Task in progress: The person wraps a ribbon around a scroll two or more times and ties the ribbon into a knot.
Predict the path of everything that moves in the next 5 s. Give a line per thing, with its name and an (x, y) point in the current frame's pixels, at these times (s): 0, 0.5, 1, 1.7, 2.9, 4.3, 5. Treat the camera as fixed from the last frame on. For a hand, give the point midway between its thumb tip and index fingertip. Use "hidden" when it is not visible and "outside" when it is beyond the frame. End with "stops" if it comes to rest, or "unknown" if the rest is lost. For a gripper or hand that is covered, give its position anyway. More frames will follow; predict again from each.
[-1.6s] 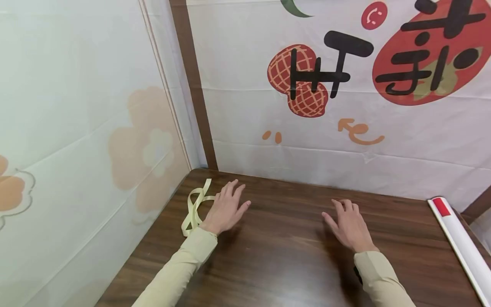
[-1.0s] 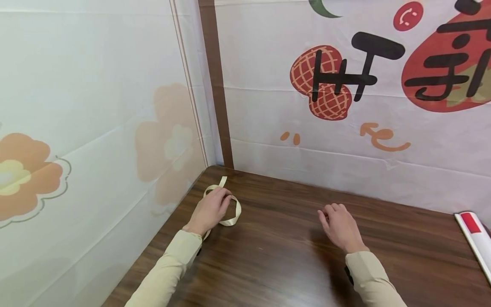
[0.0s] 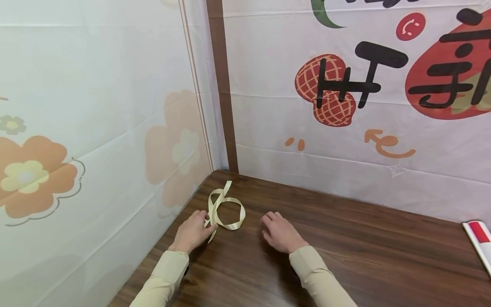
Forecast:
cream satin ribbon: (219, 203) (218, 203) (218, 202) (223, 205) (259, 206) (293, 237) (301, 244)
left hand: (203, 222) (205, 229) (206, 234) (205, 231) (209, 228) (207, 227) (206, 225)
right hand: (252, 226) (232, 228) (226, 230) (233, 234) (287, 233) (351, 250) (381, 262)

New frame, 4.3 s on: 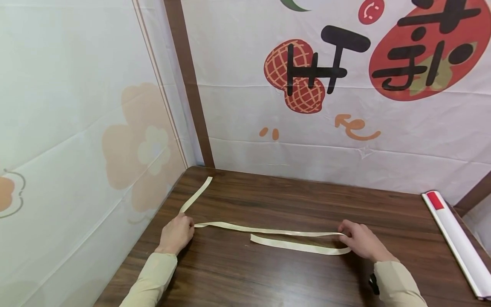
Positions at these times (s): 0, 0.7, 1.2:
cream satin ribbon: (269, 231) (278, 238) (287, 235)
right hand: (327, 235) (355, 243) (373, 250)

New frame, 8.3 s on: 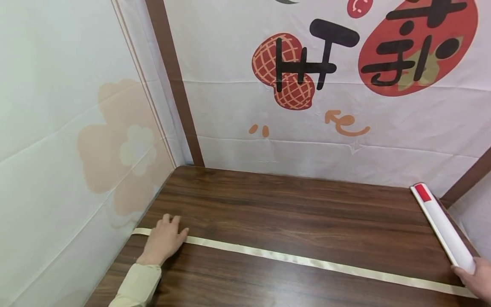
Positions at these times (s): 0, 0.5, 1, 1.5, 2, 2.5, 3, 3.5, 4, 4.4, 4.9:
white rolled scroll with red label: hidden hidden hidden (427, 224) (408, 224) (372, 219) (339, 214) (320, 214) (309, 219) (302, 225) (298, 235)
left hand: (174, 224) (213, 234) (263, 229) (303, 230) (325, 225) (328, 219) (316, 208) (307, 204) (298, 208) (291, 214) (288, 224)

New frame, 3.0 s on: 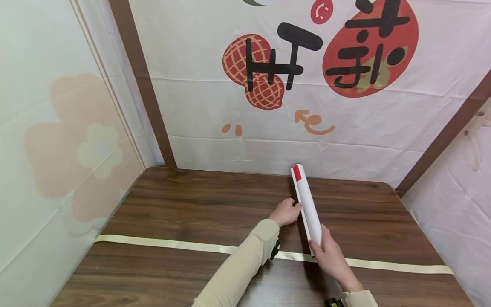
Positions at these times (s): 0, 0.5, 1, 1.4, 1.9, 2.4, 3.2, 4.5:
white rolled scroll with red label: (308, 208) (291, 209) (281, 214) (275, 220) (271, 230) (271, 242) (272, 252) (271, 253)
left hand: (288, 203) (279, 200) (271, 204) (264, 210) (262, 220) (262, 231) (262, 239) (249, 235)
right hand: (304, 231) (288, 234) (278, 240) (270, 248) (263, 259) (260, 265) (259, 276) (261, 271)

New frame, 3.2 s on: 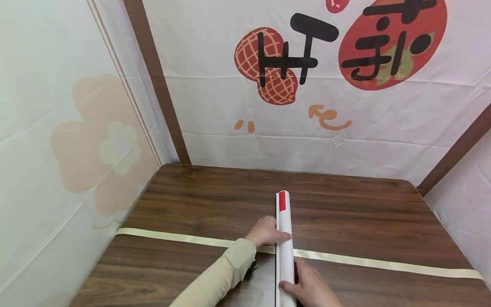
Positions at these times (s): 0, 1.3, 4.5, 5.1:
left hand: (274, 236) (261, 232) (117, 232) (116, 232)

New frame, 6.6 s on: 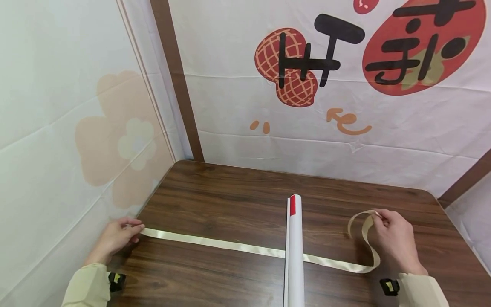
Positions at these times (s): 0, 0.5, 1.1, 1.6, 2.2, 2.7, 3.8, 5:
cream satin ribbon: (275, 253) (273, 253) (271, 253) (270, 252) (267, 252) (256, 251) (267, 252) (271, 252)
left hand: (133, 225) (132, 228) (132, 233) (132, 236) (132, 237) (132, 239) (131, 239) (143, 197)
right hand: (362, 212) (323, 199) (288, 194) (259, 188) (233, 192) (223, 191) (253, 189) (274, 197)

